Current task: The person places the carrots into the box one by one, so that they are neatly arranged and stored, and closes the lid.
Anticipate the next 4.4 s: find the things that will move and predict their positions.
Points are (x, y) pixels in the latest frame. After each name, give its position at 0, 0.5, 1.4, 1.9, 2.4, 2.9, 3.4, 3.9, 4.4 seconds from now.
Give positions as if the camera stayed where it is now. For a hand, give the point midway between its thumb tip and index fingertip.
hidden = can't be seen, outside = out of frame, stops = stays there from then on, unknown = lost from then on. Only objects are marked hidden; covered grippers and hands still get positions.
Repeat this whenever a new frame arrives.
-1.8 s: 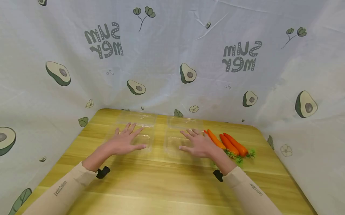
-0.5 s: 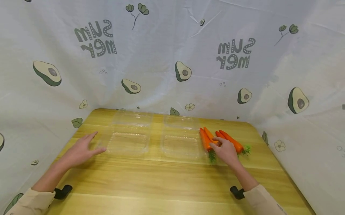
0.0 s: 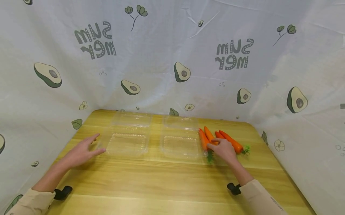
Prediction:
deep orange carrot: (204, 140) (205, 139) (208, 140) (208, 140) (208, 140) (207, 139) (207, 139) (208, 136) (201, 129)
light orange carrot: (210, 136) (209, 136) (215, 138) stops
right hand: (216, 144) (215, 147) (221, 149) (220, 149) (220, 148) (219, 150) (219, 149) (220, 145) (214, 137)

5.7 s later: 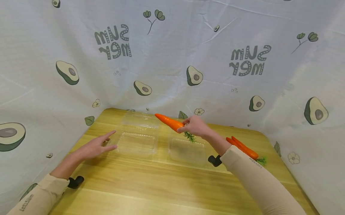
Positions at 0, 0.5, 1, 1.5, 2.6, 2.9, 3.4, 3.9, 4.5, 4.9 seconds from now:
deep orange carrot: (171, 124) (151, 127) (139, 130) (136, 135) stops
right hand: (185, 130) (165, 131) (153, 136) (152, 139) (155, 131) (163, 133) (182, 137) (204, 141) (226, 145) (235, 147)

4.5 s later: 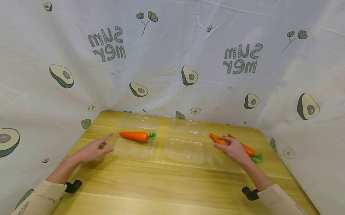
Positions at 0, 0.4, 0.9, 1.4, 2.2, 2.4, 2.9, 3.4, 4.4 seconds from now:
light orange carrot: (218, 140) (218, 140) (222, 146) (223, 145) (222, 144) (222, 144) (221, 143) (218, 135) (184, 129)
right hand: (222, 142) (231, 144) (238, 148) (240, 151) (237, 154) (237, 152) (236, 151) (233, 142) (201, 135)

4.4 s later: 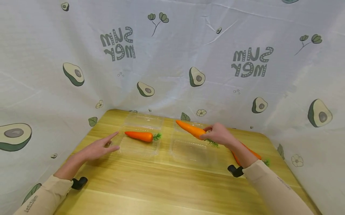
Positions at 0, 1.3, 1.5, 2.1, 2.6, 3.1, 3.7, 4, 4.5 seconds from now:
light orange carrot: (192, 130) (155, 134) (149, 135) (138, 140) (138, 145) stops
left hand: (124, 140) (124, 140) (124, 140) (125, 140) (125, 140) (125, 139) (125, 132) (127, 124) (131, 123)
right hand: (207, 136) (169, 136) (164, 136) (155, 144) (150, 145) (147, 141) (160, 131) (167, 126) (168, 125)

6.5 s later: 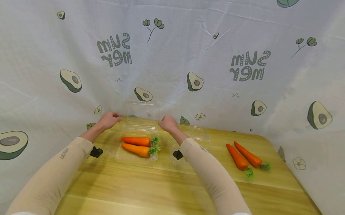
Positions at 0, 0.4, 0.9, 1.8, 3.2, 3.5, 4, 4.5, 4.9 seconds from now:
clear plastic clamshell box: (139, 137) (138, 138) (137, 139) (136, 144) stops
left hand: (126, 118) (125, 117) (122, 119) (116, 134) (117, 147) (117, 147) (116, 153) (116, 157) (116, 156)
right hand: (168, 126) (167, 126) (165, 129) (163, 138) (163, 154) (164, 151) (167, 154) (163, 160) (163, 158)

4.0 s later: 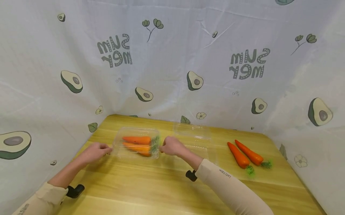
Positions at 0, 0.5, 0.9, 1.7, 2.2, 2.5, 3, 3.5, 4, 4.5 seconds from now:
left hand: (117, 152) (118, 156) (117, 155) (117, 153) (116, 151) (116, 151) (115, 149) (120, 137) (151, 144) (175, 152)
right hand: (168, 153) (164, 159) (163, 157) (160, 158) (160, 156) (160, 155) (157, 158) (169, 149) (189, 144) (207, 144)

